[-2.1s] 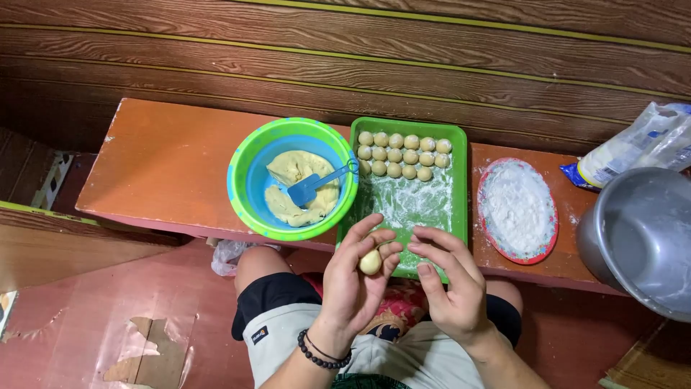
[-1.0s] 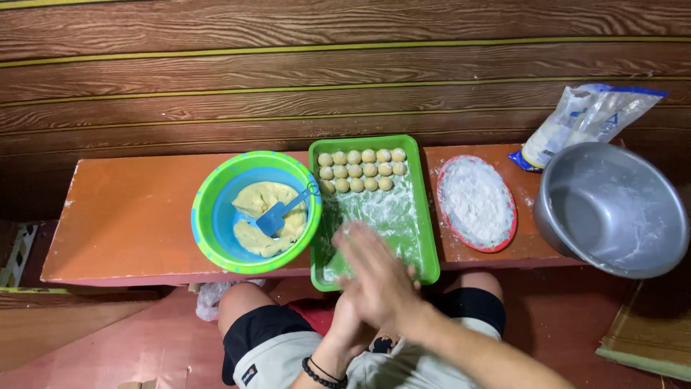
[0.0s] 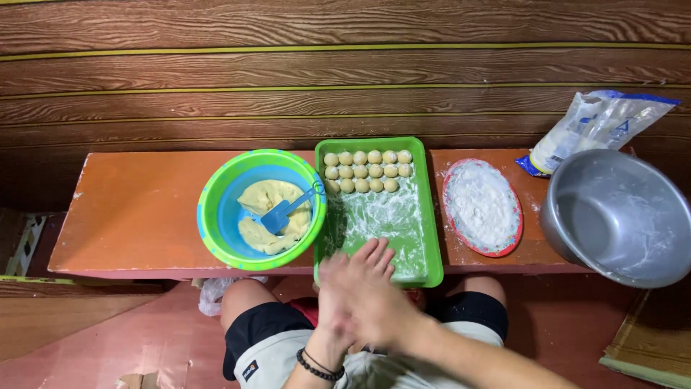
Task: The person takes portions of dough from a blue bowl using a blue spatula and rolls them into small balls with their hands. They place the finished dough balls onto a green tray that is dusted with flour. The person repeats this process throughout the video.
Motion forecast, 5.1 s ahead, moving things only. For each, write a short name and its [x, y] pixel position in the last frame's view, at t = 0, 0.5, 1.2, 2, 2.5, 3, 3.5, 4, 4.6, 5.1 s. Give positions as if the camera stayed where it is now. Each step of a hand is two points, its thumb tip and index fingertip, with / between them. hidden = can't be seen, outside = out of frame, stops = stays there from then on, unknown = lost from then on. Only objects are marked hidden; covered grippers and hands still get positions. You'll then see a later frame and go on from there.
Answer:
small dough ball: hidden hidden hidden hidden hidden hidden hidden [376, 275] [363, 261] [363, 261]
left hand: [353, 292]/[369, 255] [346, 260]/[372, 253] [341, 268]/[380, 251] [335, 259]/[375, 247] [344, 265]/[379, 256] [370, 299]/[385, 281] [335, 263]/[379, 244] [368, 248]/[386, 242] [357, 240]/[366, 221] [358, 242]/[367, 226]
right hand: [333, 315]/[321, 276] [331, 322]/[315, 278] [331, 322]/[319, 276] [335, 300]/[331, 254] [331, 328]/[318, 282] [344, 301]/[343, 247] [339, 319]/[331, 264] [409, 241]/[391, 211] [380, 292]/[383, 247] [375, 300]/[382, 250]

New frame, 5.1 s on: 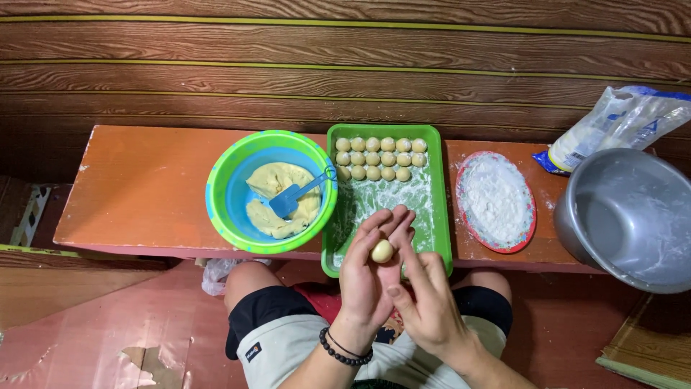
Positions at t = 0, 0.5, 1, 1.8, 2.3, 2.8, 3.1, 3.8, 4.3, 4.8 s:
small dough ball: [381, 252] [376, 256] [400, 246] [415, 175] stops
left hand: [379, 232]/[388, 216] [373, 237]/[386, 221] [376, 236]/[387, 222] [390, 244]/[395, 250] [391, 247]/[395, 255] [391, 249]/[393, 257] [379, 247]/[383, 259] [223, 216]/[193, 207] [224, 216]/[197, 204] [238, 196]/[242, 193]
right hand: [393, 293]/[402, 242] [394, 278]/[402, 237] [398, 257]/[397, 234] [415, 183]/[415, 166] [416, 182]/[416, 168] [409, 179]/[408, 161] [315, 195]/[303, 182] [254, 214]/[254, 192] [255, 223]/[249, 185] [249, 225]/[224, 173]

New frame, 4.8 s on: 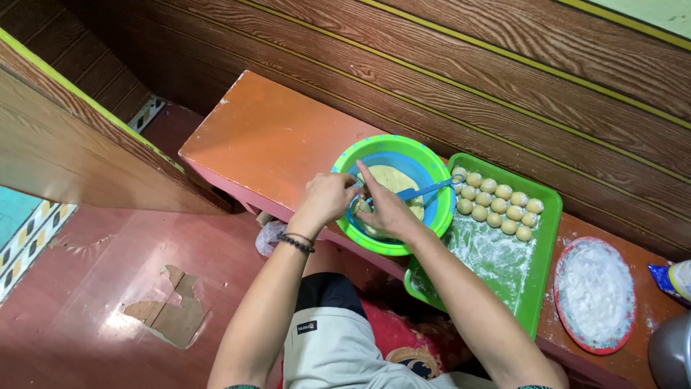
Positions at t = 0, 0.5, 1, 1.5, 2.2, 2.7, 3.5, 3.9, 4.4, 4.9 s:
small piece of dough: hidden hidden hidden hidden hidden hidden [369, 203] [424, 201] [469, 212] [492, 258]
left hand: [356, 186]/[356, 184] [359, 189]/[352, 197] [360, 186]/[353, 194] [362, 177]/[357, 180] [363, 179]/[358, 185] [342, 161]/[345, 165] [350, 200]/[352, 175] [430, 224]/[419, 183] [423, 214]/[418, 206] [452, 239]/[454, 215]
right hand: [360, 216]/[360, 161] [363, 214]/[357, 159] [358, 216]/[358, 160] [360, 219]/[352, 194] [368, 182]/[367, 184] [370, 184]/[370, 183] [365, 209]/[367, 196] [415, 204]/[412, 192] [455, 210]/[458, 199] [499, 262]/[496, 243]

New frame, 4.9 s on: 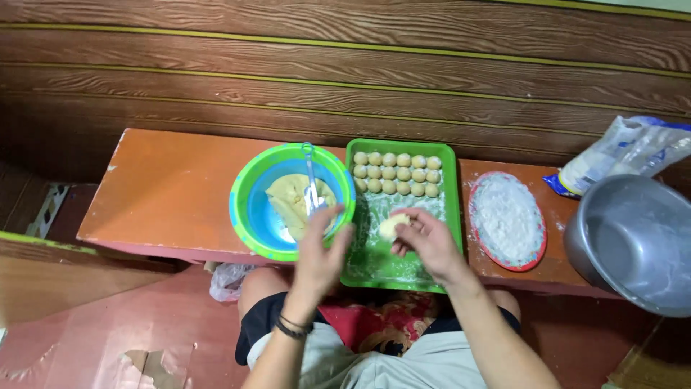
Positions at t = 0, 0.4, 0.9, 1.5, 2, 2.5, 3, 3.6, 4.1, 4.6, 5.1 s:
small piece of dough: [393, 226] [391, 261] hidden hidden hidden hidden [419, 272] [415, 256] [417, 261] [417, 260] [419, 252]
left hand: [345, 224]/[342, 202] [385, 236]/[393, 227] [394, 242]/[423, 229] [395, 259]/[412, 228] [413, 267]/[429, 240] [404, 261]/[426, 245] [426, 269]/[433, 252] [425, 260]/[422, 252] [420, 267]/[420, 254] [413, 260]/[418, 249] [415, 258]/[419, 241]
right hand: [398, 228]/[394, 212] [396, 269]/[398, 240] [411, 277]/[408, 225] [385, 324]/[385, 254] [410, 321]/[408, 251] [398, 308]/[398, 248] [440, 250]/[430, 217] [425, 267]/[423, 256] [425, 262]/[423, 253] [423, 261]/[420, 247] [430, 257]/[426, 244]

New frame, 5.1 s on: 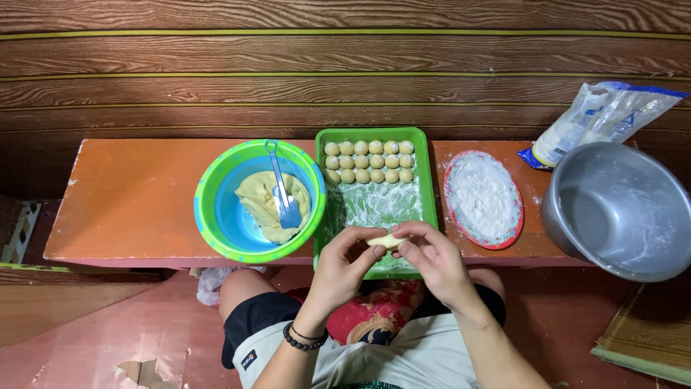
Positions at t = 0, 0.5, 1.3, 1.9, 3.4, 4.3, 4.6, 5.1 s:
small piece of dough: [387, 241] [383, 245] [333, 248] [323, 247] [385, 248] [374, 248] [383, 244] [383, 243]
left hand: [382, 247]/[385, 230] [386, 250]/[386, 235] [327, 248]/[334, 241] [333, 250]/[321, 233] [382, 258]/[399, 249] [374, 249]/[384, 231] [378, 251]/[383, 229] [381, 252]/[381, 242]
right hand: [399, 245]/[394, 232] [395, 247]/[391, 230] [361, 196]/[361, 185] [327, 241]/[322, 236] [386, 254]/[370, 227] [382, 266]/[372, 232] [388, 256]/[384, 236] [390, 256]/[384, 237]

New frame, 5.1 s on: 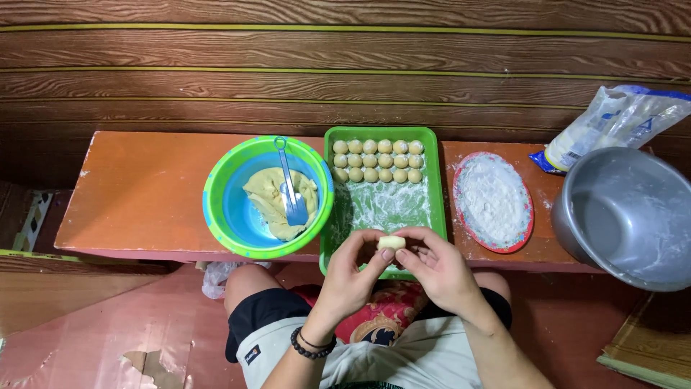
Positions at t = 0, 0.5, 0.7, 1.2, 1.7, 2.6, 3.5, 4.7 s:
small piece of dough: [392, 242] [390, 244] [383, 249] [389, 243] [391, 240] [388, 227] [389, 251] [387, 246]
left hand: [391, 251]/[390, 240] [385, 248]/[390, 243] [373, 234]/[385, 239] [386, 250]/[386, 231] [391, 253]/[391, 241] [386, 245]/[382, 221] [386, 252]/[388, 228] [376, 248]/[375, 235]
right hand: [399, 255]/[393, 236] [400, 249]/[396, 228] [394, 250]/[387, 235] [394, 251]/[390, 232] [405, 243]/[400, 227] [400, 236]/[402, 224] [392, 257]/[386, 242] [410, 247]/[405, 226]

